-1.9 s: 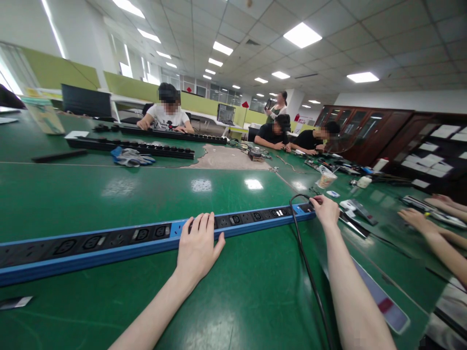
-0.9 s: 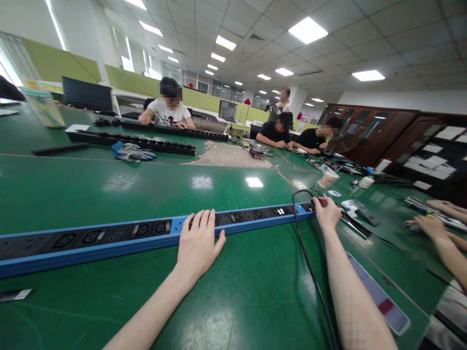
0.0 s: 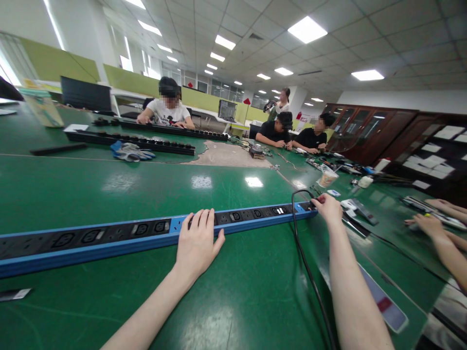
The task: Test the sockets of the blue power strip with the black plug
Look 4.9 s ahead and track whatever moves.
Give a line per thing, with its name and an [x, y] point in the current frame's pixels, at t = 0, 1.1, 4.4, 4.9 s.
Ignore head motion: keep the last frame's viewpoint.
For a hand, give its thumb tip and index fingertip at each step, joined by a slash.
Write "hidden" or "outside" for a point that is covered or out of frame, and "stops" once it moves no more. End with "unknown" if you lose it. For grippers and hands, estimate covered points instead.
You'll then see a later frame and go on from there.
black plug with power cord: [313, 204] hidden hidden [323, 188]

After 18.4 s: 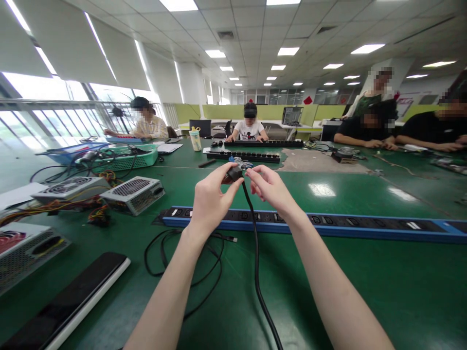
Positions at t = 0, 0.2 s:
black plug with power cord: [236, 173] [250, 182]
left hand: [243, 183]/[241, 167] [254, 191]/[256, 172]
right hand: [248, 171]/[250, 179] [254, 170]/[257, 186]

